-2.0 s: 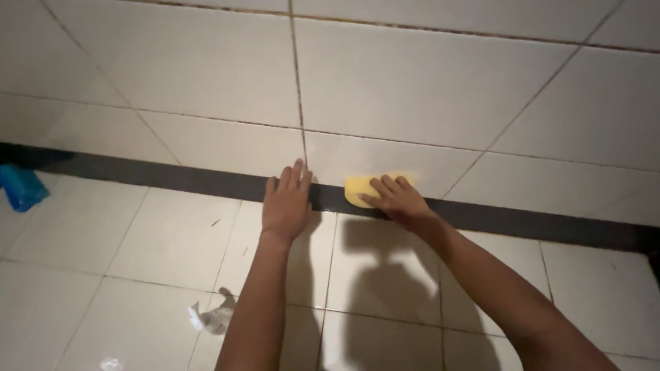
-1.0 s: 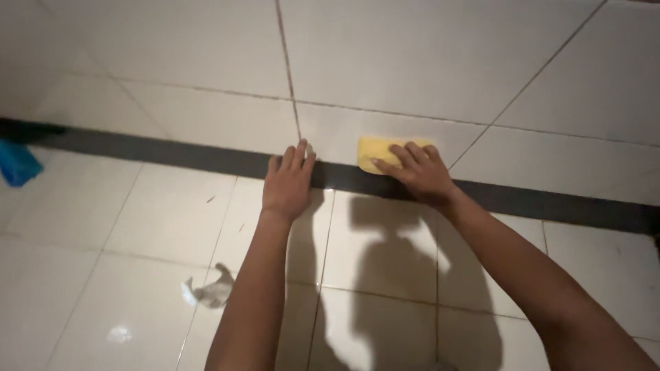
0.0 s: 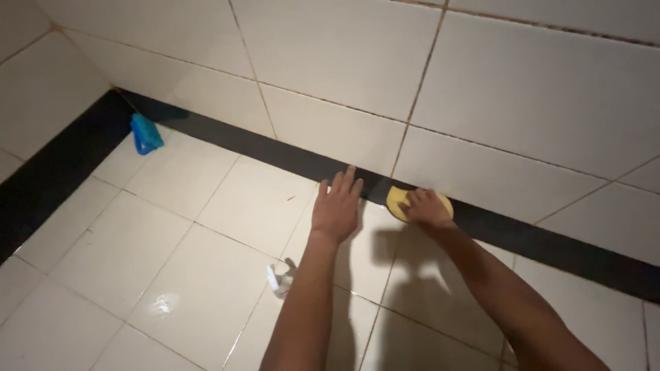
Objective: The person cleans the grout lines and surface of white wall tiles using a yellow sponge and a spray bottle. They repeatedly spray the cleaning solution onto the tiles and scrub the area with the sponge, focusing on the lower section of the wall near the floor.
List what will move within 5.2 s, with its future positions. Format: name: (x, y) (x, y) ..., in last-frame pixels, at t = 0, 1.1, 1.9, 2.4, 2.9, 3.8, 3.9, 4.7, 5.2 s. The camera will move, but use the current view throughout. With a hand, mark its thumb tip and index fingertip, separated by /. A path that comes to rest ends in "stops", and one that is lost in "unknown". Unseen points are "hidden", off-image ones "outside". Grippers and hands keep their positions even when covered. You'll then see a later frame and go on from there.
yellow sponge: (418, 205) (389, 194) (446, 211) (498, 220) (443, 205) (509, 208) (521, 191) (655, 183) outside
left hand: (354, 203)/(357, 179) (346, 208)/(346, 187) (361, 205)/(364, 179) (374, 199)/(383, 175) (373, 209)/(375, 187) (429, 220)/(442, 199) (446, 216)/(460, 193) (632, 201)/(639, 149) outside
right hand: (410, 211)/(398, 200) (388, 203)/(377, 191) (448, 231)/(443, 224) (503, 234)/(479, 220) (451, 218)/(432, 205) (518, 225)/(490, 209) (529, 214)/(500, 195) outside outside

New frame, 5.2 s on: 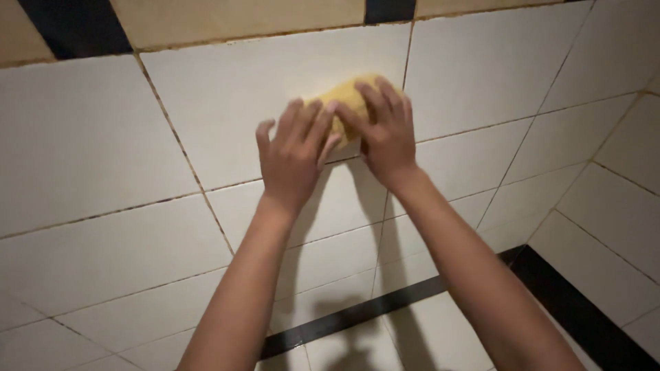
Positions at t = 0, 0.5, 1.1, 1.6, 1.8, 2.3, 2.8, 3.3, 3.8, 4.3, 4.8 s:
yellow sponge: (349, 108) (363, 109) (360, 167) (351, 129) (344, 131) (329, 206) (322, 239) (290, 223) (301, 279) (280, 289) (274, 296)
left hand: (336, 137)/(328, 104) (335, 133)/(336, 108) (331, 182)/(338, 168) (331, 149)/(331, 130) (329, 154)/(330, 133) (311, 226)/(313, 211) (302, 283)/(305, 253) (255, 312)/(262, 278) (233, 311)/(239, 278) (245, 311)/(243, 280) (237, 313)/(242, 284)
right hand: (353, 124)/(336, 102) (368, 119)/(349, 105) (365, 181)/(348, 165) (359, 143)/(342, 129) (358, 147)/(341, 128) (331, 214)/(323, 207) (330, 249)/(316, 242) (305, 235)/(287, 223) (318, 281)/(294, 277) (294, 289)/(280, 286) (285, 300)/(269, 299)

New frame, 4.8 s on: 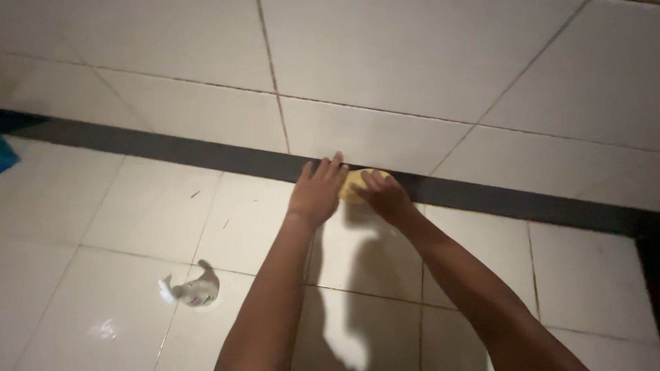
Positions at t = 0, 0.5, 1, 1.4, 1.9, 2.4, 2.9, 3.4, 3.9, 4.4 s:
yellow sponge: (364, 184) (395, 192) (438, 196) (375, 187) (368, 197) (364, 201) (330, 194) (322, 187) (349, 199) (392, 201)
left hand: (329, 189)/(341, 163) (339, 192)/(347, 165) (353, 194)/(354, 167) (315, 195)/(327, 167) (307, 200)/(310, 170) (302, 205)/(308, 172) (303, 205)/(302, 173) (279, 214)/(280, 187) (297, 211)/(296, 182) (342, 203)/(339, 176)
right hand: (374, 193)/(358, 185) (405, 202)/(394, 192) (442, 205)/(432, 195) (387, 193)/(372, 180) (376, 200)/(374, 196) (371, 198)/(371, 195) (341, 194)/(332, 183) (337, 197)/(326, 179) (357, 200)/(353, 189) (403, 204)/(394, 193)

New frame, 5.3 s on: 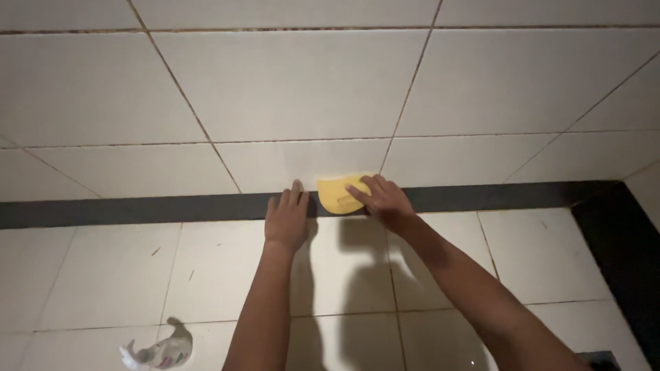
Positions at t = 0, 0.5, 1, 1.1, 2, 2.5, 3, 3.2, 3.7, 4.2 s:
yellow sponge: (346, 194) (365, 180) (366, 167) (363, 160) (369, 155) (370, 134) (359, 162) (365, 138) (359, 164) (369, 187)
left hand: (305, 221)/(304, 192) (328, 218)/(329, 183) (336, 208)/(346, 172) (346, 194)/(352, 166) (335, 180)/(353, 152) (352, 155)/(356, 129) (342, 179)/(343, 155) (348, 168)/(344, 138) (344, 183)/(346, 160) (347, 207)/(350, 186)
right hand: (364, 205)/(347, 185) (387, 188)/(369, 176) (383, 181)/(372, 160) (382, 176)/(372, 152) (387, 170)/(377, 147) (384, 154)/(378, 131) (372, 176)/(361, 156) (379, 153)/(370, 132) (370, 178)/(361, 160) (379, 195)/(372, 190)

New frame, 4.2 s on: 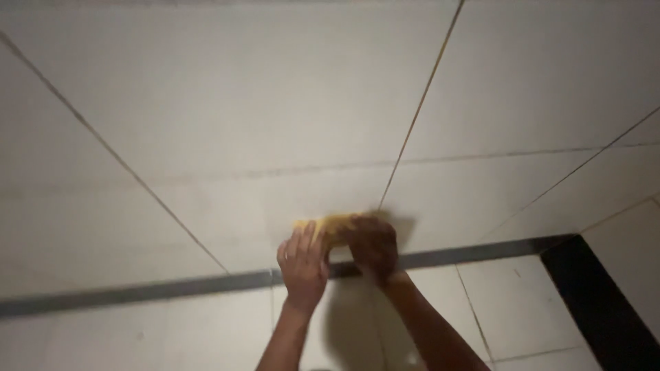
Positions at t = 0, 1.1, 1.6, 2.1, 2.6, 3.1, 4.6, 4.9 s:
yellow sponge: (339, 229) (447, 12) (390, 167) (290, 207) (107, 313) outside (394, 262) (450, 282)
clear spray bottle with white trigger: outside outside outside outside outside outside (450, 266) (503, 260)
left hand: (320, 250)/(321, 231) (412, 48)/(437, 1) (367, 187)/(379, 163) (294, 226)/(284, 193) (129, 330)/(87, 308) outside (390, 261)/(392, 250) (439, 291)/(445, 264)
right hand: (350, 236)/(342, 231) (477, 49)/outside (402, 187)/(400, 163) (301, 229)/(303, 204) (179, 334)/(173, 278) outside (449, 217)/(459, 218) (521, 201)/(523, 204)

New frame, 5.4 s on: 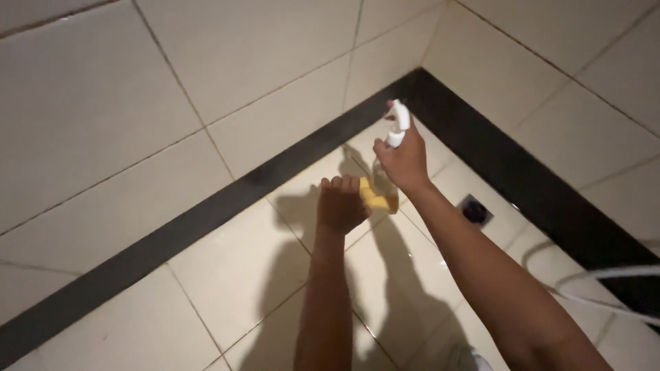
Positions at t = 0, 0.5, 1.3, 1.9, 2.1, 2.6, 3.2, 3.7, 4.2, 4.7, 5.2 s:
yellow sponge: (363, 195) (310, 204) (342, 203) (343, 204) (345, 203) (354, 201) (351, 202) (343, 207) (334, 213) (323, 219) (324, 226)
clear spray bottle with white trigger: (390, 157) (426, 168) (425, 183) (433, 183) (439, 177) (457, 162) (445, 171) (430, 182) (416, 190) stops
left hand: (364, 206)/(354, 190) (326, 219)/(294, 203) (350, 218)/(326, 199) (354, 222)/(330, 201) (354, 220)/(332, 200) (361, 218)/(342, 197) (360, 218)/(338, 198) (352, 223)/(330, 203) (347, 225)/(328, 190) (339, 232)/(319, 203) (343, 227)/(322, 214)
right hand: (377, 141)/(388, 108) (400, 166)/(390, 160) (398, 180)/(394, 174) (408, 175)/(405, 171) (418, 166)/(415, 162) (432, 148)/(435, 137) (409, 164)/(416, 153) (392, 183)/(393, 169) (381, 201)/(367, 190) (381, 194)/(370, 186) (374, 205)/(376, 190)

